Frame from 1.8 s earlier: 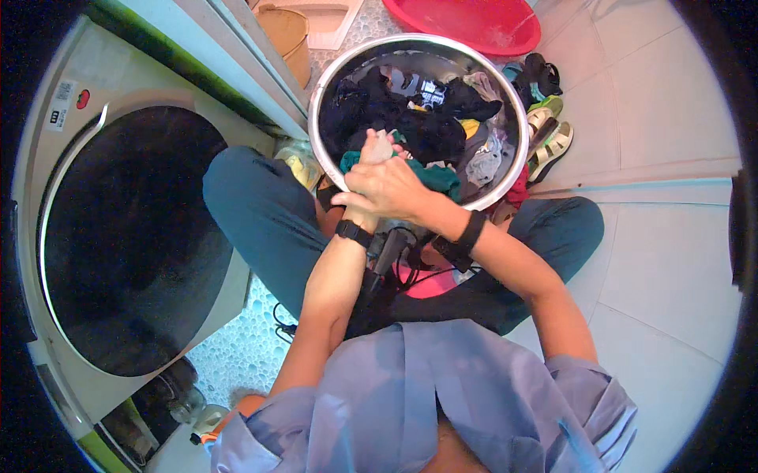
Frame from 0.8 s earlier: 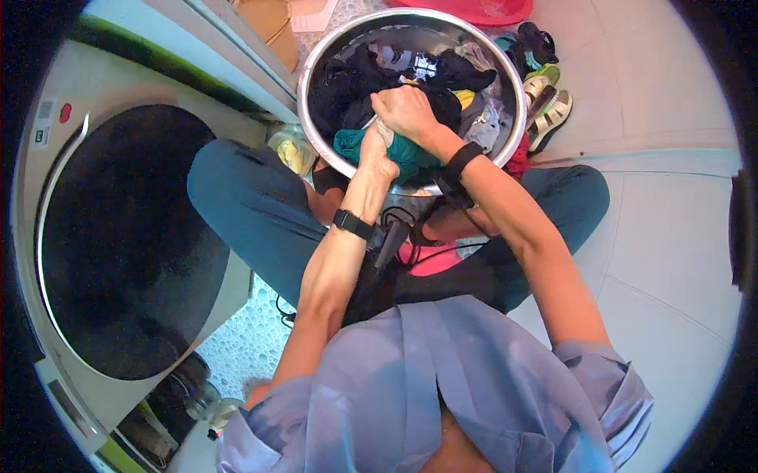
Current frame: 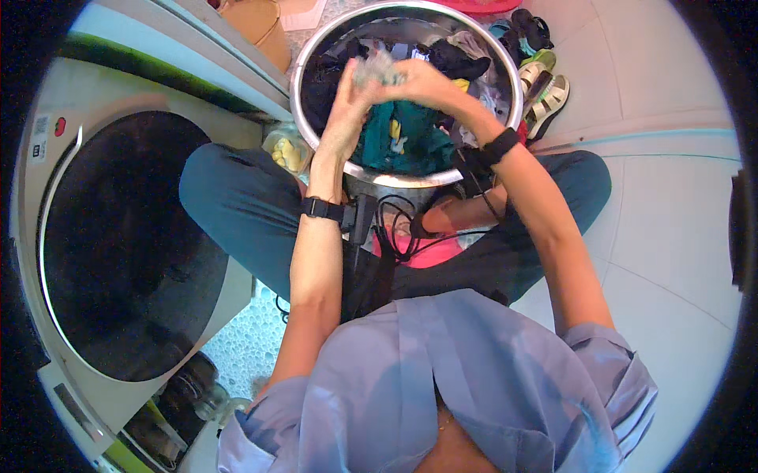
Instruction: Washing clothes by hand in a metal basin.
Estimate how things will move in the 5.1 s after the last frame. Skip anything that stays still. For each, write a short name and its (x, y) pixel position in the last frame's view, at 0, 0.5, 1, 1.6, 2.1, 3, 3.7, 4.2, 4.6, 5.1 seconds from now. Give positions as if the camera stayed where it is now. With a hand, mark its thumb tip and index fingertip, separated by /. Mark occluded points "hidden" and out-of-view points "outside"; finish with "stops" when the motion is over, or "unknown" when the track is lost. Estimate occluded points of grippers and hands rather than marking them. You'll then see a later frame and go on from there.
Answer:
teal printed shirt: (400, 132) (400, 91) (389, 128) (406, 120) (396, 137) (388, 111) (395, 78) (390, 79) (393, 89) (396, 86)
left hand: (368, 76)/(374, 70) (339, 78)/(359, 71) (375, 105)/(390, 101) (356, 102)/(385, 103) (382, 106)/(395, 105) (365, 102)/(377, 104) (365, 70)/(334, 65) (401, 80)/(378, 61) unknown
right hand: (374, 99)/(377, 89) (456, 23)/(427, 33) (379, 91)/(389, 86) (404, 72)/(402, 56) (377, 90)/(388, 98) (407, 105)/(421, 103) (442, 51)/(441, 44) (391, 71)/(401, 48) (401, 68)/(409, 58) (403, 76)/(384, 54)

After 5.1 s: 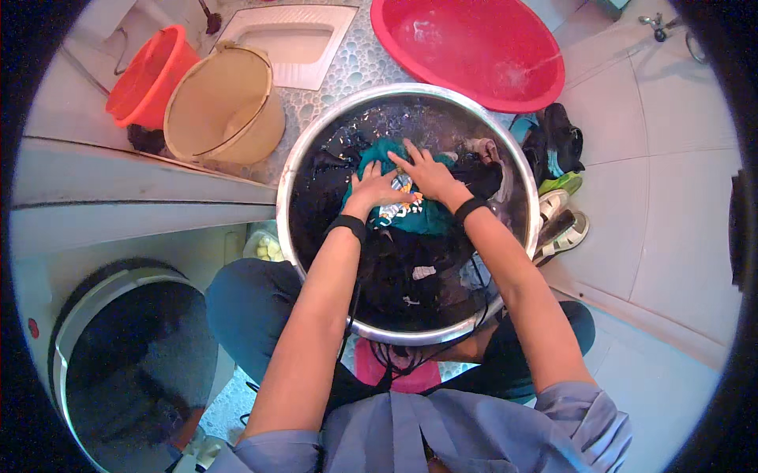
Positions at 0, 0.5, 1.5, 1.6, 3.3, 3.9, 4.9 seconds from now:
teal printed shirt: (403, 195) (400, 197) (416, 258) (423, 263) (437, 266) (410, 289) (419, 289)
left hand: (418, 203)/(393, 170) (411, 190)/(399, 169) (374, 227)/(403, 231) (377, 228)/(414, 233) (382, 239)/(402, 241) (396, 267)/(396, 252) (388, 236)/(401, 237)
right hand: (412, 181)/(395, 151) (418, 181)/(417, 153) (389, 289)/(392, 280) (382, 297)/(387, 288) (387, 245)/(394, 246) (441, 287)/(442, 258) (385, 250)/(398, 250)

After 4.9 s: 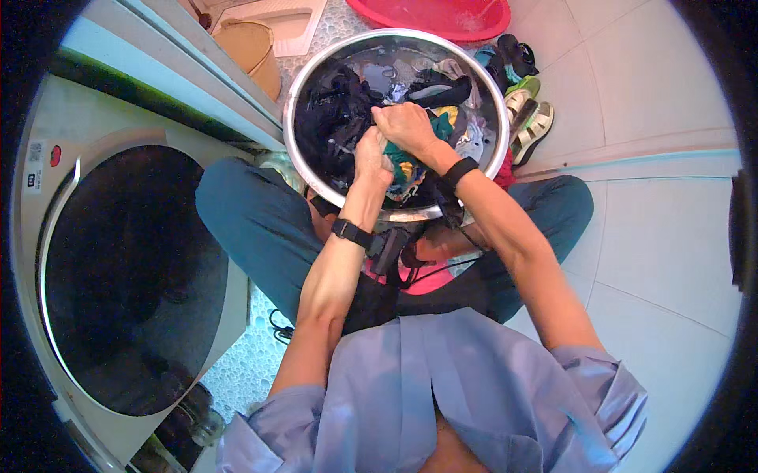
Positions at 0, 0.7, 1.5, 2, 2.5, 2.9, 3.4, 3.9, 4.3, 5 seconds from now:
teal printed shirt: (405, 163) (394, 155) (385, 129) (391, 159) (401, 151) (380, 167) (386, 171) (399, 140) (374, 149) (384, 156)
left hand: (369, 122)/(380, 122) (395, 128)/(383, 124) (313, 113)/(335, 101) (380, 127)/(394, 127) (380, 123)/(397, 125) (373, 174)/(368, 162) (368, 140)/(348, 128) (356, 129)/(358, 116) (347, 133)/(369, 144) (352, 118)/(357, 119)
right hand: (368, 125)/(380, 131) (369, 102)/(363, 95) (427, 102)/(421, 98) (380, 123)/(390, 134) (391, 106)/(407, 115) (350, 123)/(341, 112) (399, 160)/(419, 150) (436, 110)/(427, 95) (335, 182)/(340, 173) (388, 160)/(390, 153)

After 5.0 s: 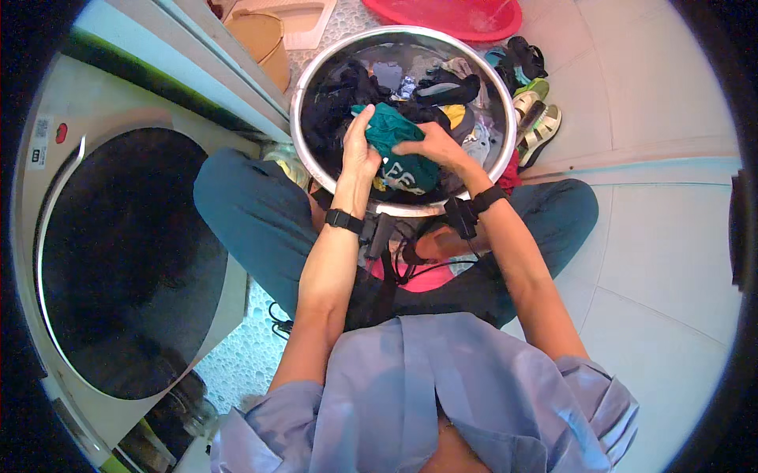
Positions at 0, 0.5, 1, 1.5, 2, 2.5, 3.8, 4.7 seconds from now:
teal printed shirt: (397, 148) (388, 139) (400, 153) (410, 34) (387, 67) (393, 76) (406, 69) (412, 63)
left hand: (367, 107)/(372, 109) (335, 136)/(356, 150) (405, 142)/(382, 114) outside (362, 72)/(370, 73) (372, 99)/(378, 103) (368, 96)/(375, 98) (380, 101)/(388, 107)
right hand: (400, 151)/(402, 145) (348, 170)/(357, 160) (411, 119)/(410, 125) outside (399, 79)/(397, 71) (397, 98)/(393, 83) (406, 95)/(394, 65) (425, 80)/(421, 66)

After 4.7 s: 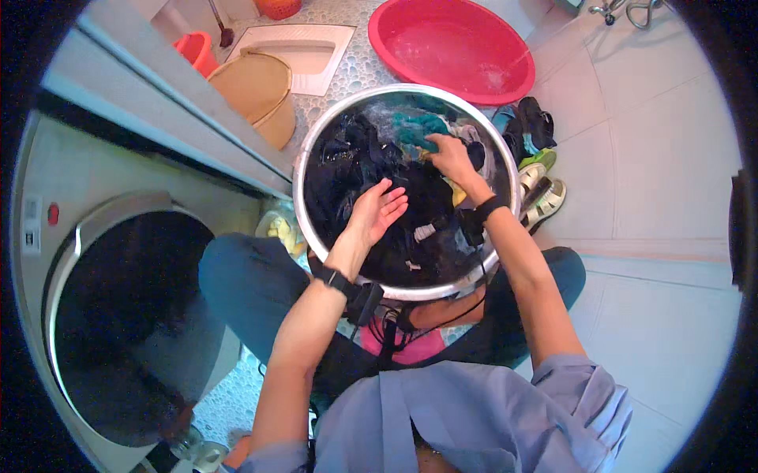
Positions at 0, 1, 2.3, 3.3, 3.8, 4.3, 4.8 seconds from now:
teal printed shirt: (420, 132) (440, 208) (390, 208) (429, 206) (403, 190) (393, 208) (376, 244)
left hand: (385, 180)/(392, 182) (422, 181)/(453, 193) (419, 228)/(403, 217) (413, 213)/(431, 220) (433, 236)/(419, 220) (426, 256)/(402, 227) (390, 222)/(395, 218)
right hand: (432, 153)/(429, 136) (449, 174)/(459, 170) (381, 201)/(397, 192) (419, 170)/(415, 169) (394, 190)/(403, 183) (393, 208)/(402, 204) (378, 227)/(382, 218)

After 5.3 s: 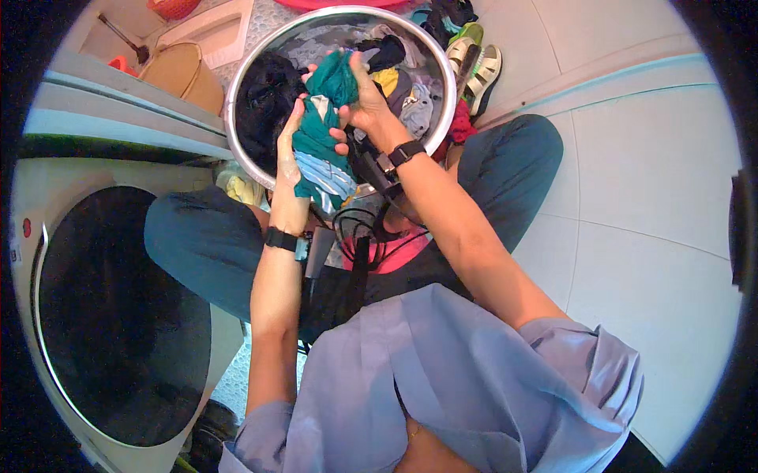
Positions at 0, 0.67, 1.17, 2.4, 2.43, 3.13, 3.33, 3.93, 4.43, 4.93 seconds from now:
teal printed shirt: (323, 132) (330, 139) (340, 141) (347, 139) (347, 138) (309, 94) (286, 84) (337, 136) (304, 122) (326, 63)
left hand: (302, 100)/(330, 99) (351, 136)/(326, 126) (322, 98)/(357, 115) (347, 105)/(344, 110) (342, 103)/(342, 107) (278, 80)/(299, 70) (285, 67)/(296, 57) (363, 144)/(370, 134) (263, 92)/(275, 97) (273, 110)/(284, 101)
right hand: (354, 51)/(322, 66) (314, 118)/(321, 103) (359, 48)/(320, 66) (298, 102)/(306, 85) (293, 105)/(301, 82) (320, 121)/(331, 73) (361, 50)/(356, 55) (338, 116)/(341, 118) (333, 113)/(315, 130) (330, 28)/(321, 35)

